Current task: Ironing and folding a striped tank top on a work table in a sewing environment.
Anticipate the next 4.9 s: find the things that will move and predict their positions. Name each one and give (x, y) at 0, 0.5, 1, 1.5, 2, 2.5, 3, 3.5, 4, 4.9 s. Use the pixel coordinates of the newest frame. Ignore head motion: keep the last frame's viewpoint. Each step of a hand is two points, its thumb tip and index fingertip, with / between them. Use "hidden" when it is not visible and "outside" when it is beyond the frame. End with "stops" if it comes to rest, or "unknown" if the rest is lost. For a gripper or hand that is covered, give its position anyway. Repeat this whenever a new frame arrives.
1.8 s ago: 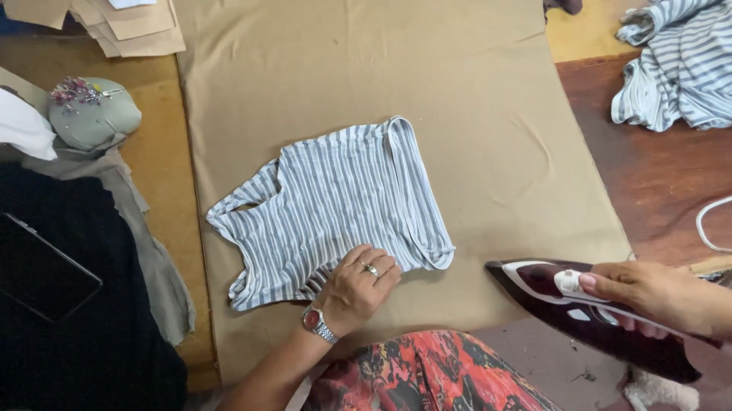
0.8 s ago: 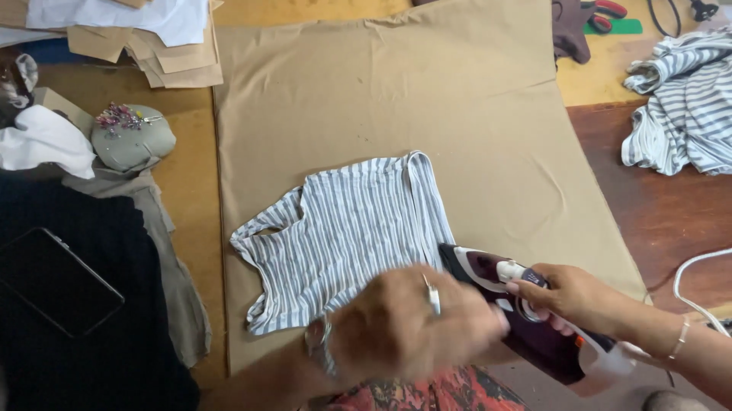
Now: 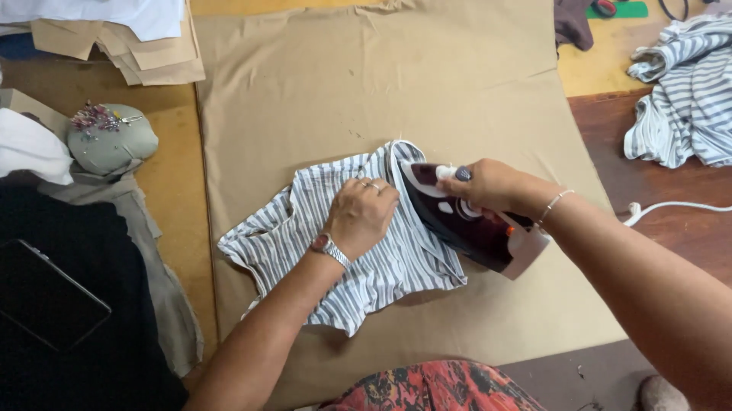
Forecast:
gray and white striped tank top: (349, 240) (347, 240) (346, 243) (350, 246) (346, 237) (350, 235) (350, 235) (356, 242) (359, 252) (448, 311)
purple and white steam iron: (471, 217) (486, 252) (465, 213) (509, 270) (474, 188) (559, 187) (605, 116) (601, 156) stops
left hand: (391, 203)/(391, 205) (451, 296)/(453, 307) (451, 291)/(456, 286) (474, 314)/(470, 317) (435, 286)/(426, 297) (385, 261)/(386, 288) (397, 210)/(404, 222) (399, 182)/(407, 191) (372, 127)/(351, 129) (215, 193)/(162, 213)
right hand: (446, 183)/(468, 206) (459, 239)/(493, 244) (432, 196)/(464, 205) (482, 266)/(503, 262) (448, 154)/(473, 172) (544, 152)/(579, 180) (584, 147)/(606, 133) (465, 285)/(471, 268) (476, 276)/(479, 270) (662, 196)/(682, 189)

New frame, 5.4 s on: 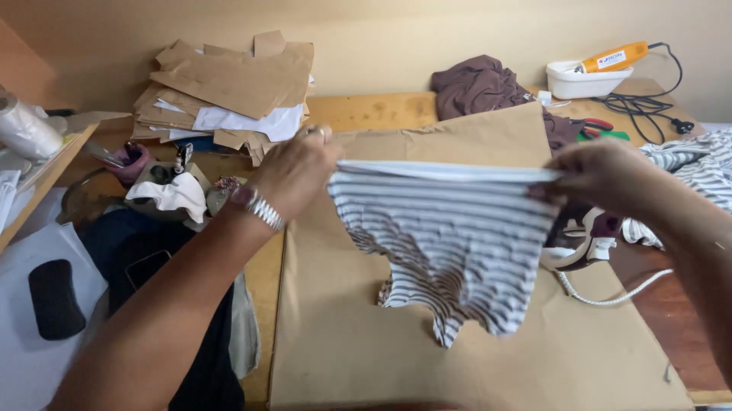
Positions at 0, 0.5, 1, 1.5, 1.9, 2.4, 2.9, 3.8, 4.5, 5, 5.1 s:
gray and white striped tank top: (446, 245) (430, 188) (429, 263) (431, 268) (431, 268) (431, 268) (428, 270) (434, 270) (426, 258) stops
purple and white steam iron: (583, 234) (583, 234) (583, 234) (583, 234) (583, 234) (561, 225) (495, 259) (400, 269) (404, 302) (409, 307) (415, 311)
left hand: (322, 157)/(331, 154) (347, 225)/(353, 234) (394, 355)/(386, 340) (427, 394)/(430, 351) (423, 392)/(429, 353) (366, 264)/(368, 261) (363, 242)/(364, 245) (387, 340)/(380, 338) (386, 352)/(379, 349) (385, 362)/(372, 366) (384, 364)/(371, 368)
right hand: (533, 187)/(546, 188) (530, 232)/(527, 220) (504, 341)/(502, 322) (486, 380)/(476, 330) (505, 363)/(498, 330) (565, 252)/(582, 246) (499, 249)/(519, 258) (388, 250)/(410, 254) (390, 305)/(413, 300) (402, 321)/(421, 310) (407, 323)/(426, 312)

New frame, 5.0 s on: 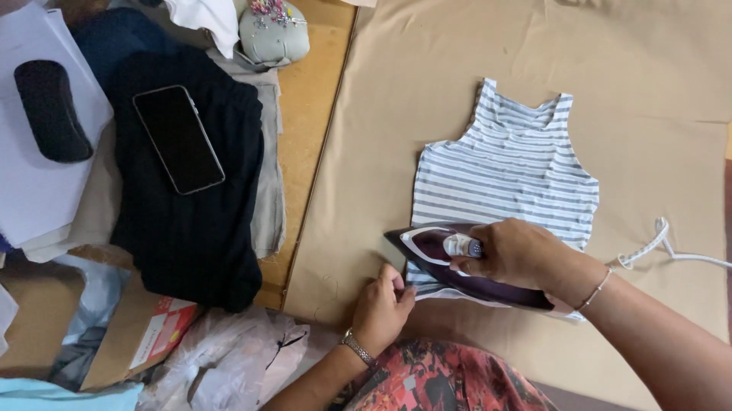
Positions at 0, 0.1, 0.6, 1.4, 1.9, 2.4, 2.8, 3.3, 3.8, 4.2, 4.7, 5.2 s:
gray and white striped tank top: (507, 200) (507, 203) (512, 213) (490, 203) (525, 199) (525, 199) (525, 199) (508, 189) (506, 198) (508, 200) (503, 209) (511, 202)
purple and white steam iron: (478, 263) (484, 270) (601, 264) (587, 184) (628, 318) (555, 249) (615, 251) (601, 186) (582, 128) stops
left hand: (413, 290)/(398, 289) (411, 292)/(397, 292) (432, 302)/(433, 301) (572, 315)/(565, 315) (526, 345)/(521, 339) (471, 253)/(469, 253) (520, 100)/(519, 98) (554, 80)/(557, 81) (518, 104)/(512, 91) (480, 85)/(474, 81) (520, 92)/(511, 87) (527, 81)/(519, 88)
right hand: (455, 267)/(481, 260) (461, 271)/(486, 264) (577, 244)/(601, 254) (551, 154)/(579, 172) (575, 306)/(599, 311) (527, 226)/(546, 230) (596, 219)/(613, 235) (590, 168)/(608, 164) (587, 100)/(603, 106) stops

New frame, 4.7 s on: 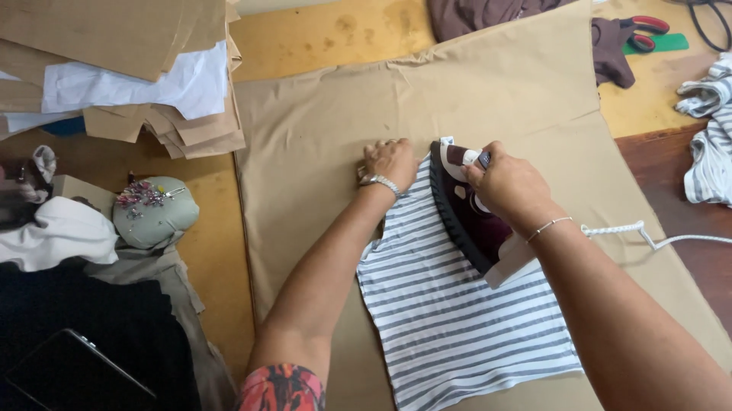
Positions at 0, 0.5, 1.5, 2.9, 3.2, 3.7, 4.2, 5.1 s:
purple and white steam iron: (478, 211) (479, 211) (476, 214) (415, 221) (431, 249) (426, 311) (463, 316) (470, 367)
left hand: (414, 158)/(405, 154) (414, 150)/(411, 154) (416, 147)/(421, 154) (356, 159)/(354, 159) (377, 270)/(367, 258) (346, 299)/(338, 291) (414, 396)/(396, 387) (421, 410)/(413, 409)
right hand: (469, 168)/(486, 161) (472, 168)/(488, 159) (468, 172)/(485, 163) (395, 187)/(414, 174) (410, 216)/(428, 197) (402, 291)/(405, 263) (438, 297)/(438, 266) (446, 382)/(444, 342)

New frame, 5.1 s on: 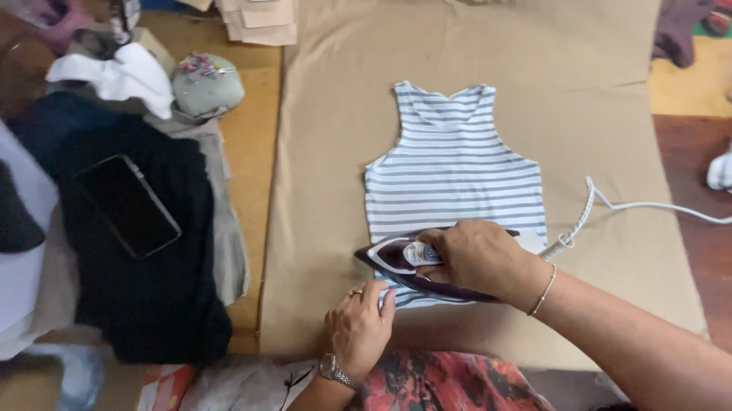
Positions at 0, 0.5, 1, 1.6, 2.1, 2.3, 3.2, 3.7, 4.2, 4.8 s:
purple and white steam iron: (446, 265) (576, 220) (559, 248) (587, 289) (546, 294) (485, 292) (538, 300) (580, 303) (714, 137) (689, 205)
left hand: (395, 293)/(388, 291) (444, 302)/(435, 298) (443, 301)/(443, 300) (384, 307)/(388, 305) (370, 311)/(375, 314) (373, 309)/(372, 314) (377, 308)/(385, 306) (382, 312)/(379, 317) (453, 305)/(457, 303) (533, 265)/(535, 272)
right hand: (422, 271)/(429, 242) (552, 186)/(571, 195) (525, 248)/(526, 222) (572, 307)/(559, 266) (526, 313)/(515, 272) (469, 315)/(462, 274) (502, 318)/(497, 278) (547, 287)/(552, 258) (704, 150)/(729, 148) (575, 293)/(591, 271)

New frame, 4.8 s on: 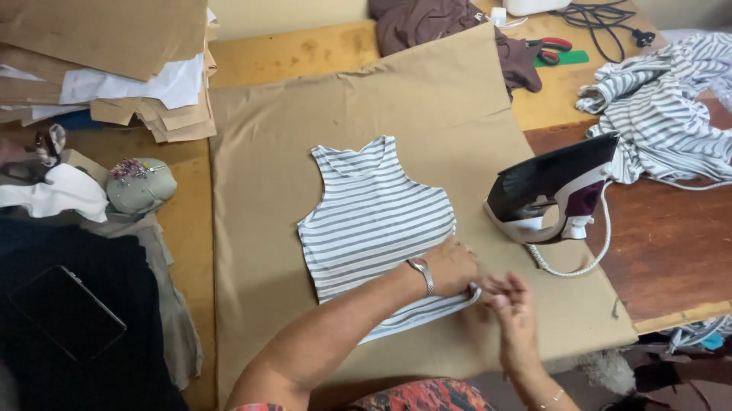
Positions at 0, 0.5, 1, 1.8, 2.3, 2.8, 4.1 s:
gray and white striped tank top: (377, 234) (357, 175) (353, 235) (385, 247) (384, 255) stops
purple and white steam iron: (551, 194) (551, 194) (551, 194) (551, 194) (551, 194) (577, 271) (522, 323)
left hand: (467, 277)/(471, 283) (269, 90)/(266, 80) (196, 114)/(191, 117) (338, 339)/(339, 346) (350, 341)/(342, 316) (353, 347)/(338, 312) (298, 330)/(302, 322)
right hand: (496, 293)/(509, 271) (417, 225)/(419, 221) (460, 70)/(466, 79) (485, 298)/(475, 291) (549, 245)/(577, 227) (611, 233)/(598, 249) (524, 284)/(555, 321)

